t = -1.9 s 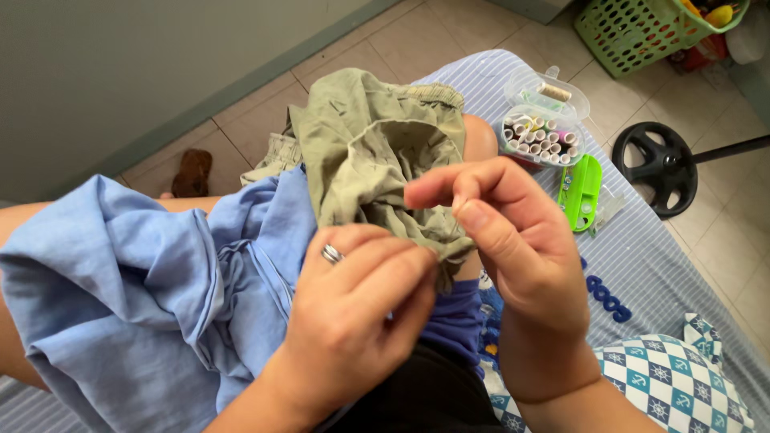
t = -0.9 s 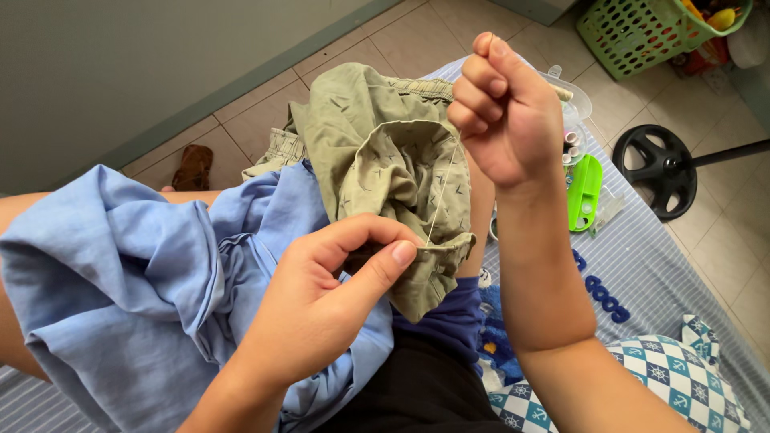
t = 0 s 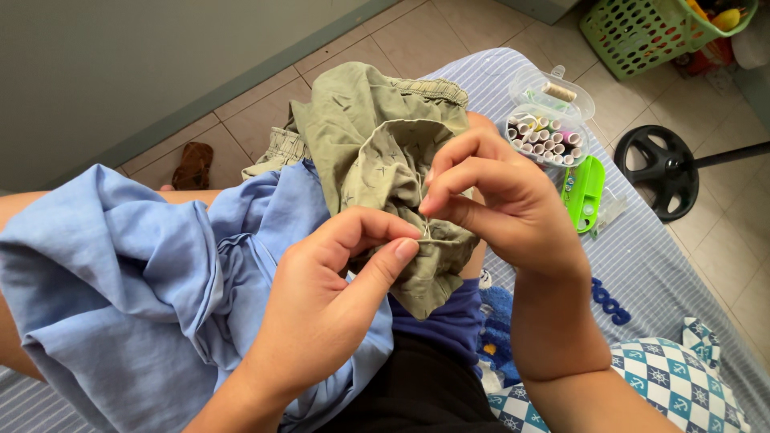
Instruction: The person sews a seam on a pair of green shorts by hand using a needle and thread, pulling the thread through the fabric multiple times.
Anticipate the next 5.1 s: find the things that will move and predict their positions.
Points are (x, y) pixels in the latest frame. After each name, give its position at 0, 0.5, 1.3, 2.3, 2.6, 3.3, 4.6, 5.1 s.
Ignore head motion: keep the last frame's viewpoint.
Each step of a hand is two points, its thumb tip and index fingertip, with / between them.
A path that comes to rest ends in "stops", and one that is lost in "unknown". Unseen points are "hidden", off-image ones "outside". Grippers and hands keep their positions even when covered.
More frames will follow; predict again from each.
sewing needle with thread: (426, 221) (426, 232) (427, 236) (432, 241) (434, 242) (654, 263) (441, 246) (444, 243)
left hand: (406, 251)/(412, 244) (408, 252)/(415, 246) (410, 251)/(417, 249) (413, 244)/(418, 244) (420, 242)/(423, 241) (412, 228)/(408, 221) (418, 240)/(407, 228) (431, 251)/(424, 233)
right hand: (427, 215)/(431, 211) (431, 220)/(432, 223) (431, 230)/(434, 229) (451, 223)/(453, 211) (433, 241)/(447, 227) (612, 280)/(603, 265) (451, 267)/(454, 259) (458, 256)/(458, 248)

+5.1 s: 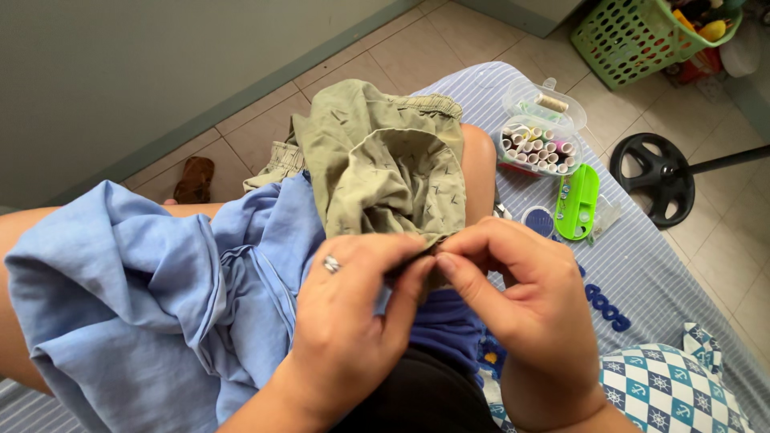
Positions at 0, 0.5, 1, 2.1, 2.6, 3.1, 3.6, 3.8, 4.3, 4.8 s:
sewing needle with thread: (434, 254) (416, 228) (435, 237) (483, 83) (417, 234) (419, 243) (417, 246) (414, 247) (421, 260) (422, 259)
left hand: (421, 262)/(413, 244) (423, 257)/(419, 244) (417, 268)/(424, 248) (403, 272)/(415, 260) (401, 263)/(403, 250) (403, 261)/(406, 251) (402, 258)/(404, 249) (402, 256)/(404, 249) (409, 268)/(417, 253) (406, 254)/(412, 240)
right hand: (448, 266)/(448, 258) (446, 260)/(477, 242) (439, 244)/(439, 234) (499, 80)/(485, 81) (426, 226)/(420, 224) (430, 234)/(423, 235) (425, 233)/(424, 235) (421, 233)/(422, 236) (426, 240)/(425, 229) (457, 254)/(444, 232)

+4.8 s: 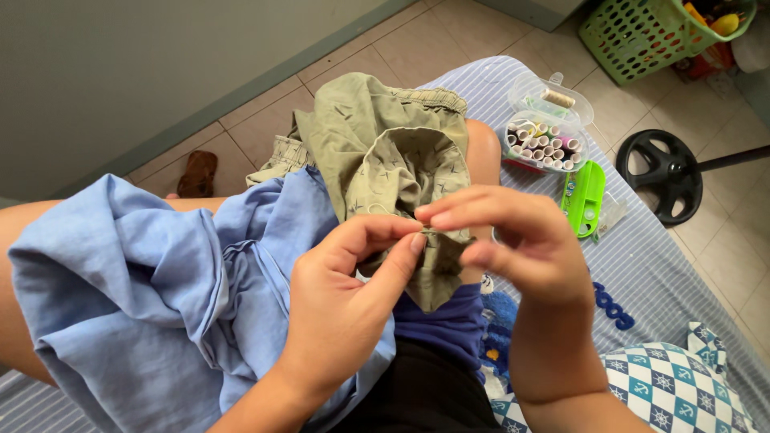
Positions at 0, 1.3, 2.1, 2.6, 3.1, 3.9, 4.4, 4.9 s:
olive green shorts: (385, 177) (392, 177) (393, 174) (398, 174) (396, 166) stops
sewing needle with thread: (431, 250) (474, 245) (490, 257) (478, 218) (454, 238) (449, 233) (463, 241) (454, 239)
left hand: (415, 244)/(421, 231) (420, 243)/(414, 228) (444, 295)/(433, 284) (430, 249)/(424, 239) (431, 244)/(417, 231) (446, 254)/(442, 240) (437, 251)/(432, 237) (444, 271)/(449, 251)
right hand: (466, 245)/(454, 222) (506, 252)/(491, 239) (501, 251)/(505, 257) (481, 226)/(485, 218) (469, 250)/(474, 239) (457, 235)/(463, 225) (469, 255)/(486, 238) (492, 231)/(474, 217)

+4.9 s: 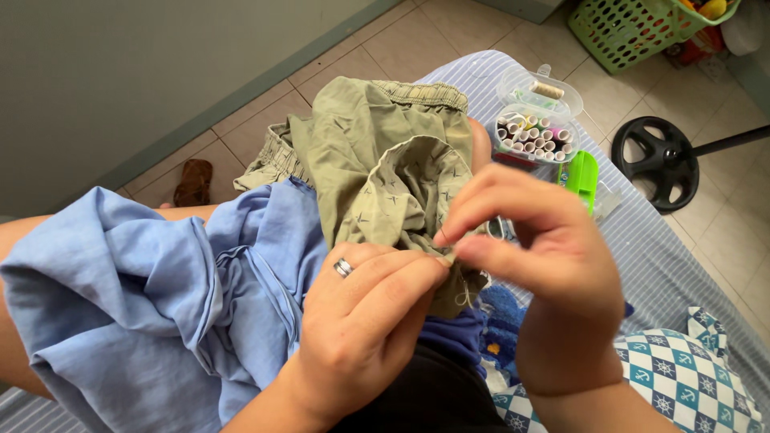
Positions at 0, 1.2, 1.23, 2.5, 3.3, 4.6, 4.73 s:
sewing needle with thread: (443, 249) (486, 87) (486, 88) (431, 263) (422, 254) (641, 219) (600, 227)
left hand: (433, 282)/(437, 263) (419, 289)/(411, 283) (419, 290)/(412, 282) (417, 282)/(416, 276) (414, 267)/(411, 261) (409, 248)/(406, 243) (411, 253)/(406, 244)
right hand: (480, 240)/(462, 226) (497, 95)/(485, 91) (496, 96)/(484, 91) (436, 249)/(435, 250) (439, 255)/(442, 255) (669, 226)/(657, 218) (617, 245)/(602, 242)

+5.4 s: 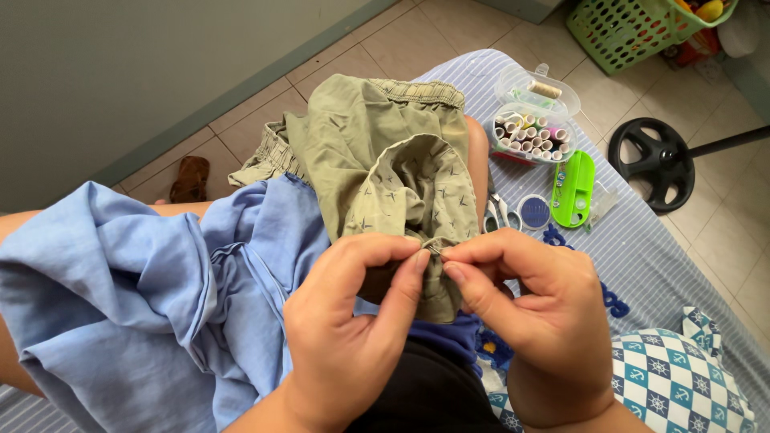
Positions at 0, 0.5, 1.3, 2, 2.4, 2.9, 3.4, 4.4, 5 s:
sewing needle with thread: (438, 255) (436, 255) (430, 245) (484, 126) (478, 62) (488, 91) (444, 265) (433, 254) (433, 266)
left hand: (419, 259)/(407, 247) (420, 269)/(409, 253) (432, 275)/(428, 255) (415, 276)/(420, 265) (407, 272)/(414, 272) (409, 274)/(418, 267) (410, 282)/(397, 268) (409, 291)/(407, 261) (411, 289)/(410, 269)
right hand: (456, 271)/(451, 261) (450, 268)/(447, 246) (442, 248)/(443, 247) (505, 126)/(486, 132) (485, 73)/(470, 82) (511, 88)/(493, 99) (460, 293)/(460, 278) (438, 238)/(439, 232) (432, 255)/(434, 249)

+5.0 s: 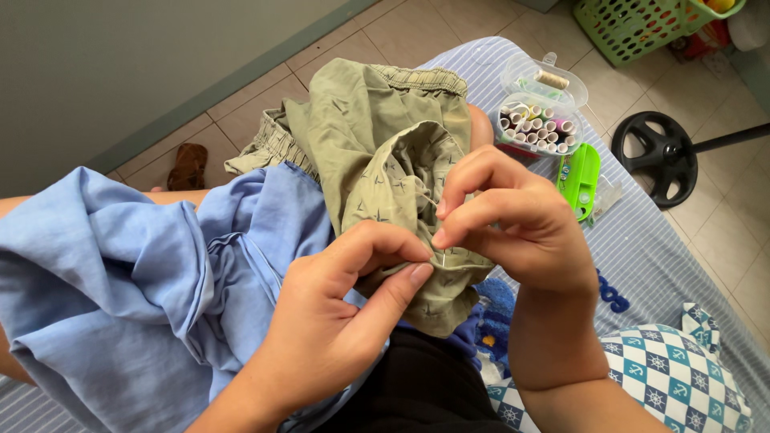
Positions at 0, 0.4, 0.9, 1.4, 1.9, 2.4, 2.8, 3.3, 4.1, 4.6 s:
sewing needle with thread: (443, 257) (447, 275) (438, 263) (589, 318) (648, 309) (446, 254) (442, 252) (440, 251) (449, 254) (437, 245)
left hand: (420, 280)/(420, 260) (428, 272)/(426, 257) (425, 266)/(420, 252) (415, 246)/(408, 236) (414, 239)/(404, 230) (423, 258)/(409, 241) (424, 261)/(418, 249) (433, 277)/(442, 260) (428, 263)/(425, 247) (437, 275)/(442, 263)
right hand: (443, 246)/(445, 240) (449, 261)/(454, 259) (451, 255)/(456, 246) (588, 336)/(557, 329) (670, 310)/(704, 335) (462, 279)/(465, 259) (458, 271)/(463, 256) (457, 261)/(458, 246) (461, 271)/(480, 247) (468, 263)/(458, 246)

